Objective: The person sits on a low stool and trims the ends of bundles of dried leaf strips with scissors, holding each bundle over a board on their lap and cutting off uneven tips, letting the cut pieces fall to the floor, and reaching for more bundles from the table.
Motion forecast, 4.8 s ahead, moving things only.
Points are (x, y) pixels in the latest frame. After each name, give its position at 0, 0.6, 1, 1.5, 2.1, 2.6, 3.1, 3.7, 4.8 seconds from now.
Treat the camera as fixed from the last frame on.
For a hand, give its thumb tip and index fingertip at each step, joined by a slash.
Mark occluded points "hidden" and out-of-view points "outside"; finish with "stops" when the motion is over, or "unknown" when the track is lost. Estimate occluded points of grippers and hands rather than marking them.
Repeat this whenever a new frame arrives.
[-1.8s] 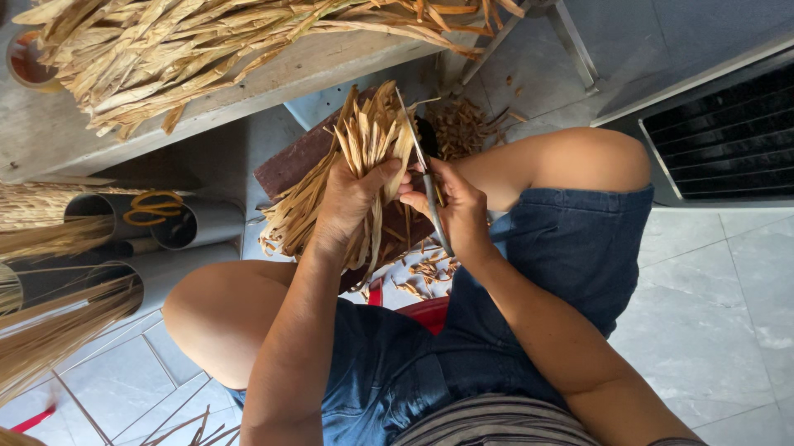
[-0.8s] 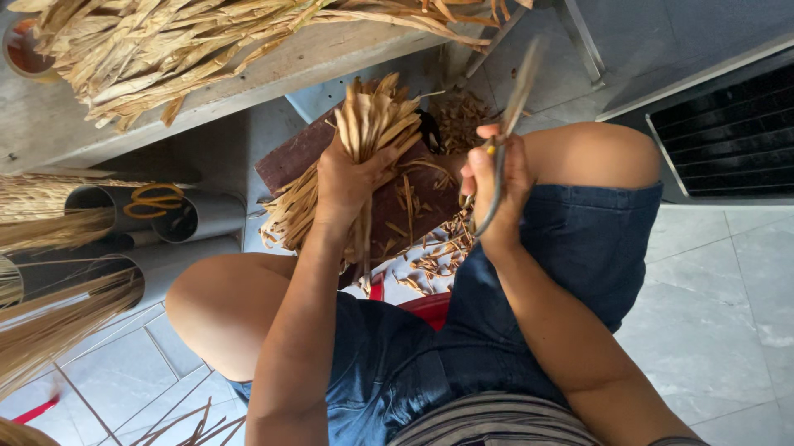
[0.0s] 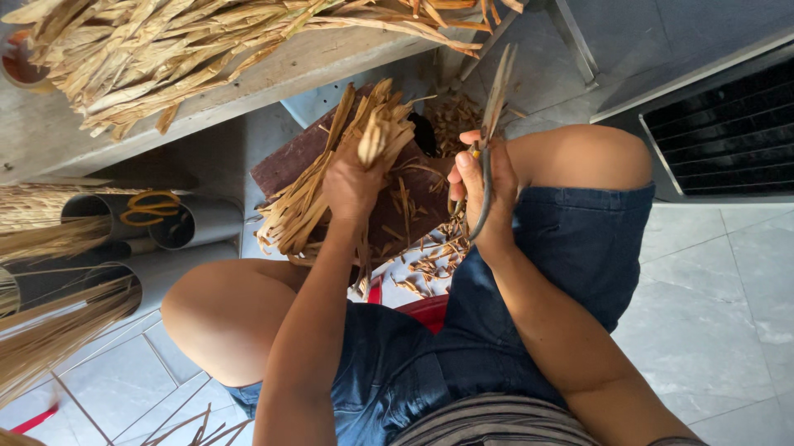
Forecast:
metal scissors: (484, 144) (423, 173) (423, 173) (444, 160) (473, 149) (425, 175) (419, 178) (459, 147) (439, 161)
bundle of dried leaf strips: (365, 167) (349, 167) (365, 173) (372, 173) (362, 171) (347, 166) (369, 169) (371, 170) (338, 168)
left hand: (383, 153)/(370, 147) (367, 151)/(369, 147) (386, 158)/(390, 150) (400, 161)/(403, 159) (386, 176)/(362, 145) (370, 147)/(371, 142) (393, 158)/(394, 150) (398, 167)/(397, 159) (365, 169)/(343, 163)
right hand: (462, 155)/(464, 140) (399, 197)/(421, 161) (397, 195)/(421, 155) (419, 178)/(427, 156) (451, 158)/(449, 147) (402, 197)/(423, 160) (395, 197)/(414, 162) (436, 166)/(443, 152) (417, 176)/(423, 153)

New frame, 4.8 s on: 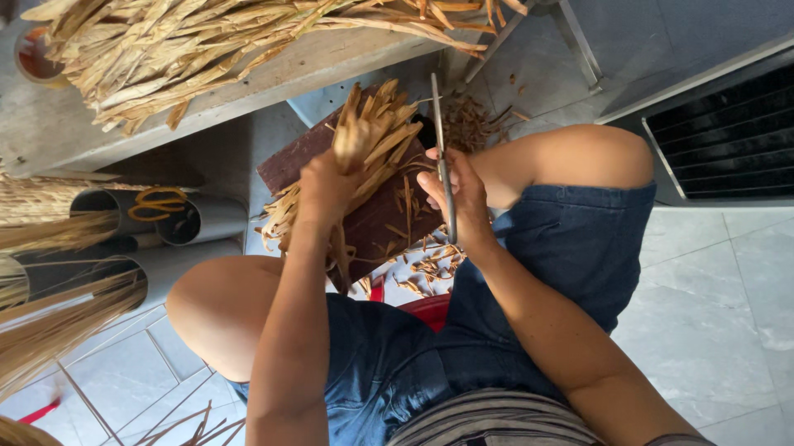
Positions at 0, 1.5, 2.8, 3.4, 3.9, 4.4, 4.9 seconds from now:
metal scissors: (443, 161) (428, 173) (352, 180) (358, 180) (366, 179) (318, 278) outside
bundle of dried leaf strips: (342, 167) (367, 174) (21, 364) hidden hidden hidden hidden
left hand: (370, 168)/(348, 163) (398, 165)/(392, 158) (118, 274)/(147, 270) outside outside unknown
right hand: (421, 175)/(427, 153) (405, 194)/(426, 158) (357, 197)/(333, 154) (358, 195)/(335, 152) (366, 193)/(348, 154) (348, 281)/(303, 260) outside

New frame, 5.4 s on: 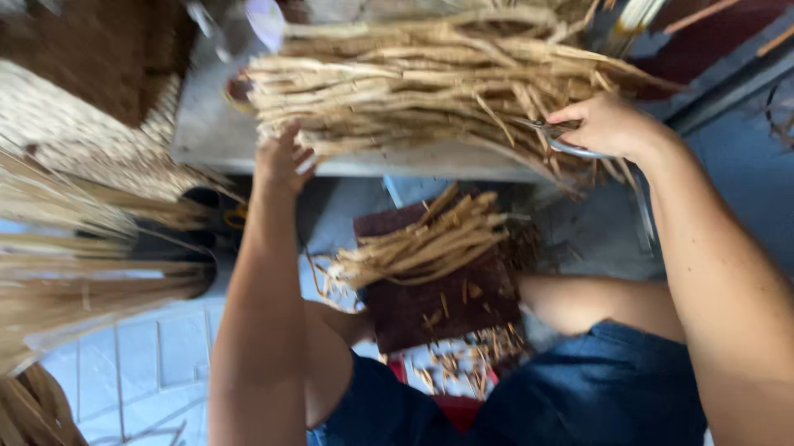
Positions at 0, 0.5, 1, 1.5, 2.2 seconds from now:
metal scissors: (555, 134) (568, 205) (563, 258) (514, 250) (504, 264)
left hand: (289, 96)/(291, 101) (407, 206)/(408, 204) (413, 230)/(407, 225) (458, 272)/(469, 261) (476, 254)/(484, 248)
right hand: (560, 140)/(547, 119) (591, 235)/(578, 196) (557, 286)/(557, 248) (498, 273)/(503, 241) (481, 295)/(507, 252)

